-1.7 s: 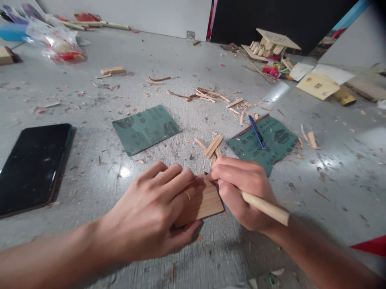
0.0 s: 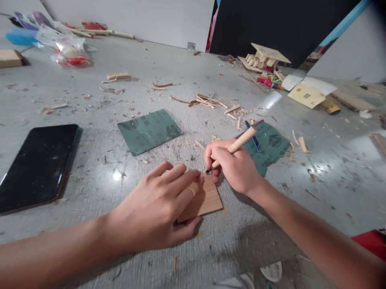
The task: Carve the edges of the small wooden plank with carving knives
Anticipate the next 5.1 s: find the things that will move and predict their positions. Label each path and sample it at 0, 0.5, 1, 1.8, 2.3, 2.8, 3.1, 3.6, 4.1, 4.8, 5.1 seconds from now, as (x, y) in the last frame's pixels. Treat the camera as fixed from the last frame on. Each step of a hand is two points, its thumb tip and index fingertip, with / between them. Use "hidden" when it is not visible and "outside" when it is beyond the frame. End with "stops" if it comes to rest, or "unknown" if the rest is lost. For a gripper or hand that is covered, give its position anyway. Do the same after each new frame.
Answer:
wooden-handled carving knife: (233, 147) (228, 145) (232, 156) (236, 166) (239, 171) (246, 178) (245, 202) (242, 204) (234, 218) (232, 234) (234, 239)
left hand: (200, 214)/(202, 188) (202, 215)/(201, 188) (203, 215)/(200, 192) (202, 214)/(197, 194) (201, 213)/(196, 195) (203, 216)/(201, 190) (203, 214)/(203, 187) (204, 212)/(203, 184) (203, 210)/(203, 191) (199, 209)/(204, 192) (200, 210)/(202, 195)
right hand: (210, 151)/(212, 169) (209, 151)/(211, 168) (210, 158)/(215, 176) (212, 164)/(221, 183) (215, 168)/(223, 187) (228, 165)/(210, 166) (228, 190)/(211, 185) (233, 190)/(216, 188) (221, 197)/(212, 205) (224, 214)/(215, 218) (229, 219)/(216, 220)

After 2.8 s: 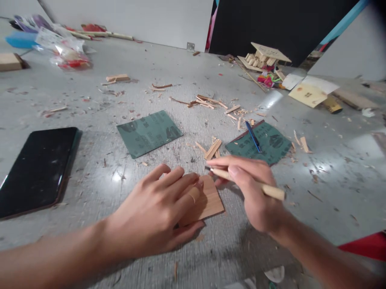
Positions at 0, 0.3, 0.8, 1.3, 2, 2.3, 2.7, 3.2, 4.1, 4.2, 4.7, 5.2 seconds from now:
wooden-handled carving knife: (247, 181) (246, 206) (244, 209) (235, 222) (233, 238) (236, 243) (240, 220) (236, 218) (232, 225) (232, 224) (235, 233) (241, 221)
left hand: (204, 220)/(202, 193) (204, 218)/(203, 189) (205, 215)/(204, 187) (204, 214)/(203, 194) (200, 212)/(204, 195) (201, 213)/(202, 198) (205, 215)/(203, 191) (206, 215)/(203, 194) (203, 213)/(200, 200) (202, 211)/(200, 199) (204, 212)/(204, 196) (205, 214)/(205, 195)
right hand: (228, 168)/(210, 169) (229, 193)/(212, 188) (234, 194)/(217, 191) (222, 200)/(213, 208) (225, 217)/(216, 222) (230, 223)/(217, 224) (230, 205)/(215, 200) (226, 202)/(212, 199) (221, 203)/(210, 207) (223, 204)/(210, 207) (229, 209)/(212, 208) (231, 203)/(215, 202)

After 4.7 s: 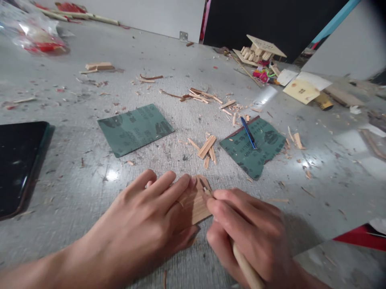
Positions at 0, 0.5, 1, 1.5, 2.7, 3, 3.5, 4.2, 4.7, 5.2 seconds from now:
small wooden plank: (194, 204) (194, 204) (194, 205) (194, 203) (194, 204) (195, 204) (193, 191) (192, 172) (193, 170) (192, 173)
wooden-handled carving knife: (230, 238) (236, 224) (230, 227) (233, 240) (236, 253) (240, 267) outside (239, 141) (235, 154) (238, 158)
left hand: (196, 215)/(196, 197) (197, 217)/(197, 196) (198, 215)/(193, 201) (199, 217)/(196, 197) (195, 213)/(195, 196) (193, 216)/(194, 199) (188, 205)/(191, 182) (184, 191)/(196, 152) (183, 187)/(186, 151) (185, 187)/(187, 153)
right hand: (223, 212)/(205, 211) (225, 205)/(207, 204) (220, 203)/(203, 204) (226, 214)/(207, 214) (226, 230)/(211, 227) (233, 242)/(210, 230) (256, 283)/(222, 260) (219, 143)/(222, 149) (217, 155)/(221, 156) (218, 158)/(223, 159)

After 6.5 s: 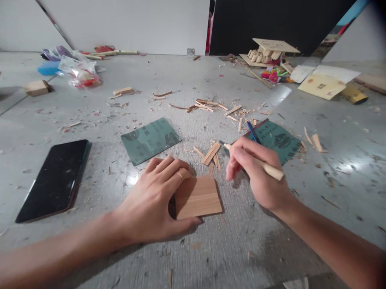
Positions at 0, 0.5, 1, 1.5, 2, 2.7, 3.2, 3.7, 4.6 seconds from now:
wooden-handled carving knife: (253, 161) (267, 189) (264, 189) (259, 194) (263, 194) (260, 200) (261, 200) (263, 207) (267, 156)
left hand: (200, 219)/(193, 183) (198, 218)/(198, 185) (198, 217)/(193, 188) (196, 211)/(194, 181) (196, 210)/(195, 178) (195, 208)/(196, 175) (195, 209)/(196, 176) (195, 209)/(196, 175) (192, 223)/(199, 185)
right hand: (233, 150)/(229, 165) (223, 189)/(223, 214) (225, 195)/(223, 207) (215, 191)/(220, 211) (227, 188)/(232, 212) (226, 193)/(238, 215) (226, 192)/(231, 214) (224, 194)/(236, 215) (257, 140)/(253, 131)

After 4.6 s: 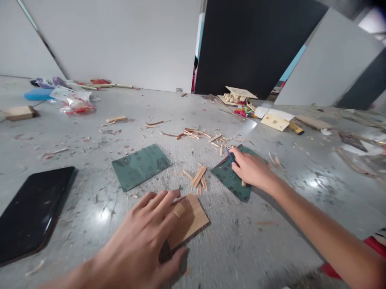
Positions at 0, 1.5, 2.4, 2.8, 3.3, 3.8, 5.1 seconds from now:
small wooden plank: (186, 220) (196, 223) stops
blue-handled carving tool: (232, 157) (228, 215) (221, 216) stops
left hand: (183, 246)/(190, 205) (192, 202)/(199, 206) (185, 204)/(196, 198) (185, 223)/(195, 196) (189, 232)/(198, 199) (195, 214)/(202, 202) (192, 203)/(195, 204)
right hand: (234, 163)/(231, 156) (231, 218)/(250, 232) (235, 225)/(233, 230) (234, 226)/(229, 227) (234, 230)/(230, 231) (236, 228)/(229, 230) (239, 230)/(229, 232)

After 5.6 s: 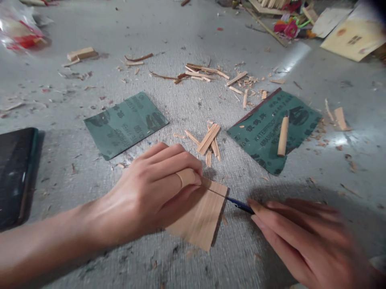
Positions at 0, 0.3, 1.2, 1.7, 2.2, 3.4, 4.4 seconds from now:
blue-handled carving tool: (238, 203) (238, 202) (225, 195) stops
left hand: (196, 183)/(202, 191) (195, 185)/(202, 191) (201, 182)/(199, 188) (204, 205)/(207, 179) (204, 205)/(207, 181) (196, 182)/(198, 185) (201, 185)/(200, 190)
right hand: (266, 219)/(250, 217) (263, 213)/(249, 209) (250, 214)/(228, 204) (250, 210)/(230, 201) (252, 211)/(230, 202) (251, 214)/(229, 207) (255, 222)/(230, 210)

